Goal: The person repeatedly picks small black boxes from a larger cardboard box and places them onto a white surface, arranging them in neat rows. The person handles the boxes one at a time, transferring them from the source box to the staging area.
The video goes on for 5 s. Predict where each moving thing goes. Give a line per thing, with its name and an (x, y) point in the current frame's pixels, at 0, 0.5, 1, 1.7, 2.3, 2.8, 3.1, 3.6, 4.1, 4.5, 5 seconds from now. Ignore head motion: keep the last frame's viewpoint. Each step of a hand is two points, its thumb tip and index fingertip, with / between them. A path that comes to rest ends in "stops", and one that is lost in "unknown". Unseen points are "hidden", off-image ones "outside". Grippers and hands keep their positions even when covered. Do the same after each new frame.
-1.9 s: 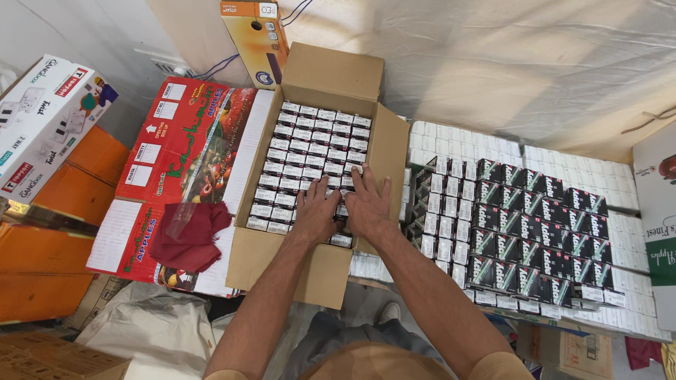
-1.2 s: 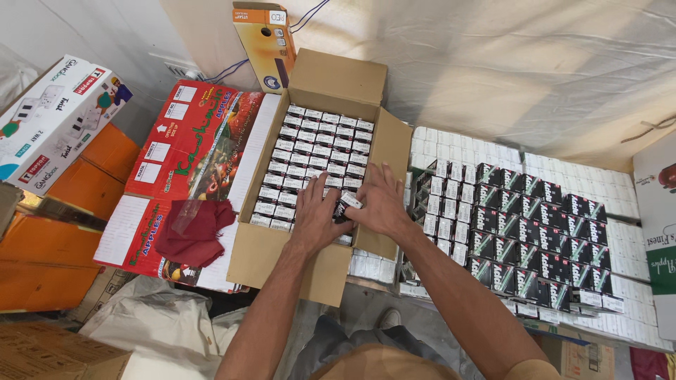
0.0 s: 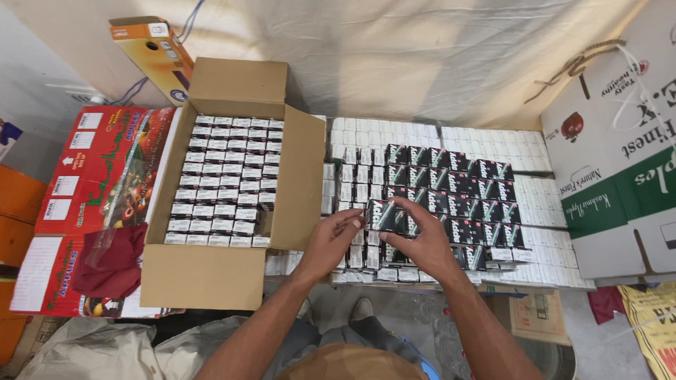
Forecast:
small black box with white ends: (384, 216) (472, 248) (458, 257) (451, 255) (456, 254) (477, 255) stops
small black box with white ends: hidden hidden hidden hidden hidden hidden hidden hidden (261, 193) (261, 191) (260, 176)
left hand: (358, 223)/(362, 210) (432, 272)/(442, 255) (434, 264)/(444, 256) (433, 266)/(443, 255) (432, 270)/(446, 255) (380, 246)/(390, 231) (314, 228)/(317, 213) (257, 207)/(257, 200) (263, 208)/(262, 194) (260, 205)/(258, 189) (274, 189)/(254, 166)
right hand: (384, 240)/(390, 199) (477, 268)/(493, 234) (469, 277)/(474, 245) (462, 270)/(465, 244) (463, 271)/(469, 245) (403, 247)/(407, 222) (333, 229)/(332, 211) (263, 194)/(265, 189) (272, 199)/(272, 184) (264, 202)/(271, 189) (260, 177)/(277, 171)

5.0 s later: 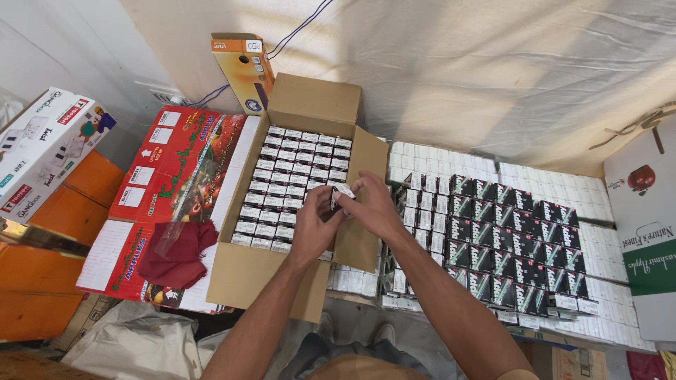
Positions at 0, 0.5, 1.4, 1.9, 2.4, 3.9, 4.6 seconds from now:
small black box with white ends: (340, 196) (412, 206) (541, 225) (528, 207) stops
left hand: (350, 210)/(331, 185) (401, 207)/(409, 202) (539, 231)/(535, 209) (541, 227)/(536, 205) (534, 229)/(532, 206) (327, 217)/(328, 207) (324, 210)/(321, 199)
right hand: (337, 197)/(351, 192) (422, 232)/(435, 189) (560, 242)/(571, 213) (544, 221)/(551, 195) (548, 220)/(554, 189) (349, 217)/(351, 203) (333, 201)/(333, 193)

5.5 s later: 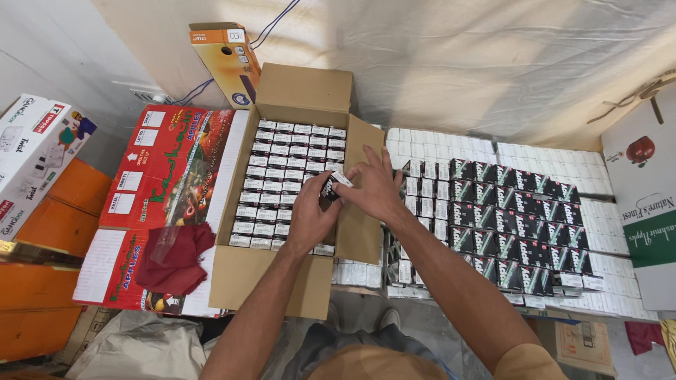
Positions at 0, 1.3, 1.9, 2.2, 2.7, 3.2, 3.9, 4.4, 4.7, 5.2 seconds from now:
small black box with white ends: (334, 188) (541, 209) (532, 206) stops
small black box with white ends: hidden hidden hidden hidden hidden (348, 180) (331, 174) stops
left hand: (342, 199)/(331, 171) (530, 221)/(532, 203) (538, 232)/(539, 209) (538, 232)/(538, 210) (508, 224)/(525, 205) (424, 214)/(431, 195) (325, 193)/(323, 178) (325, 186)/(322, 175) (326, 188)/(322, 176) (327, 193)/(322, 179)
right hand: (335, 189)/(347, 182) (562, 232)/(573, 196) (554, 220)/(561, 194) (548, 219)/(553, 201) (554, 209)/(549, 200) (453, 204)/(445, 190) (336, 185)/(336, 174) (334, 178)/(336, 171) (333, 177)/(334, 169) (325, 182)/(326, 173)

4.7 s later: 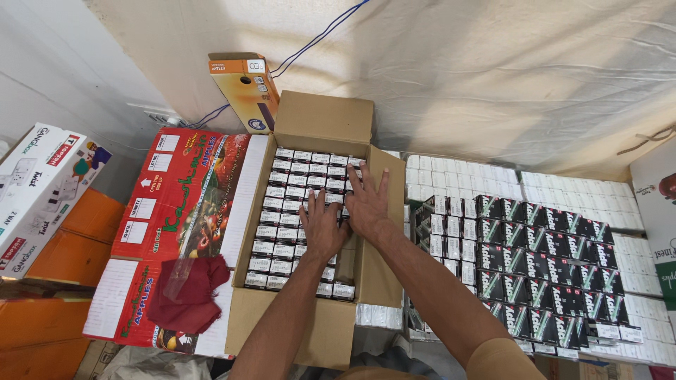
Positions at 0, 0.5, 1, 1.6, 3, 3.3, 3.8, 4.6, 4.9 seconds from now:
small black box with white ends: (345, 212) (349, 212) (353, 213) (424, 237) (566, 269) (568, 269) (565, 267) stops
left hand: (345, 223)/(341, 210) (347, 231)/(341, 215) (360, 229)/(350, 205) (411, 232)/(423, 225) (586, 304)/(582, 277) (579, 301)/(579, 278) (536, 285)/(541, 264) (376, 269)/(374, 248) (356, 252)/(351, 231)
right hand: (353, 212)/(353, 203) (345, 218)/(346, 208) (349, 221)/(359, 213) (439, 263)/(445, 230) (597, 291)/(596, 272) (603, 294)/(600, 275) (575, 285)/(569, 266) (405, 260)/(398, 239) (372, 237)/(374, 220)

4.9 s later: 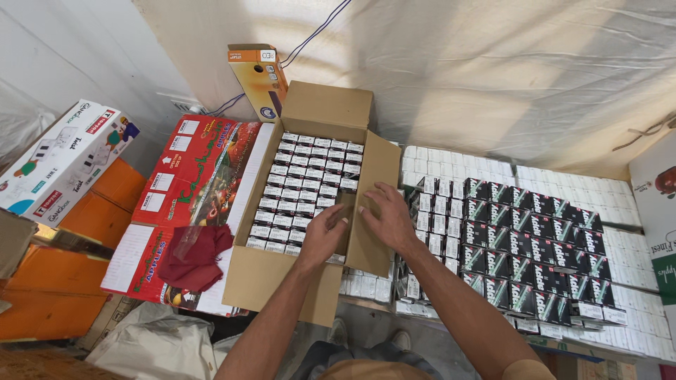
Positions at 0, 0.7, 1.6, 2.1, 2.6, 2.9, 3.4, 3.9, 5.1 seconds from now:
small black box with white ends: (349, 185) (345, 182) (348, 187) (382, 206) (485, 249) (552, 265) (572, 286) (561, 282) (558, 282)
left hand: (346, 221)/(343, 205) (331, 169)/(338, 185) (341, 206)/(335, 179) (376, 201)/(386, 193) (475, 237)/(486, 246) (530, 266)/(530, 248) (554, 293)/(563, 276) (555, 295)/(560, 282) (555, 297)/(558, 284)
right hand: (361, 209)/(365, 195) (356, 186)/(358, 179) (348, 196)/(358, 183) (387, 221)/(398, 209) (491, 274)/(508, 235) (562, 292)/(580, 255) (591, 309)/(595, 275) (580, 305)/(587, 275) (580, 307)/(587, 277)

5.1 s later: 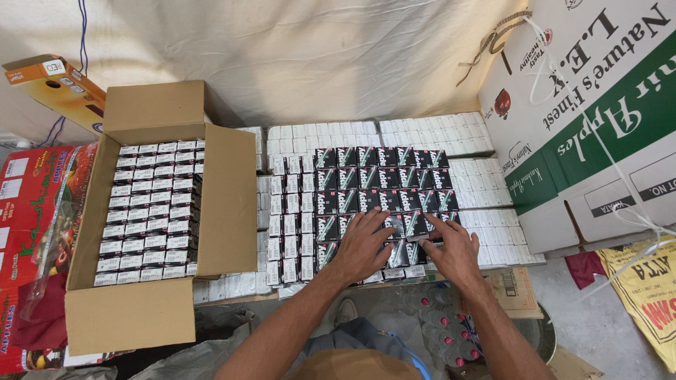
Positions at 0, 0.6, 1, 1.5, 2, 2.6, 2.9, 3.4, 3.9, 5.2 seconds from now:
small black box with white ends: (192, 269) (192, 269) (192, 269) (192, 269) (192, 269) (192, 269) (192, 269) (201, 264) (161, 252) (378, 251)
left hand: (392, 244)/(395, 230) (391, 245)/(395, 231) (391, 245)/(395, 231) (386, 241)/(391, 226) (306, 226)/(315, 207) (177, 247)/(180, 226) (162, 263)/(165, 240) (164, 261)/(164, 235) (142, 243)/(155, 230) (362, 248)/(368, 245)
right hand: (424, 244)/(427, 215) (421, 243)/(426, 217) (414, 245)/(425, 208) (424, 238)/(423, 208) (354, 218)/(351, 198) (212, 238)/(206, 220) (179, 266)/(181, 259) (197, 268)/(204, 259) (163, 258)/(179, 247) (378, 275)/(380, 237)

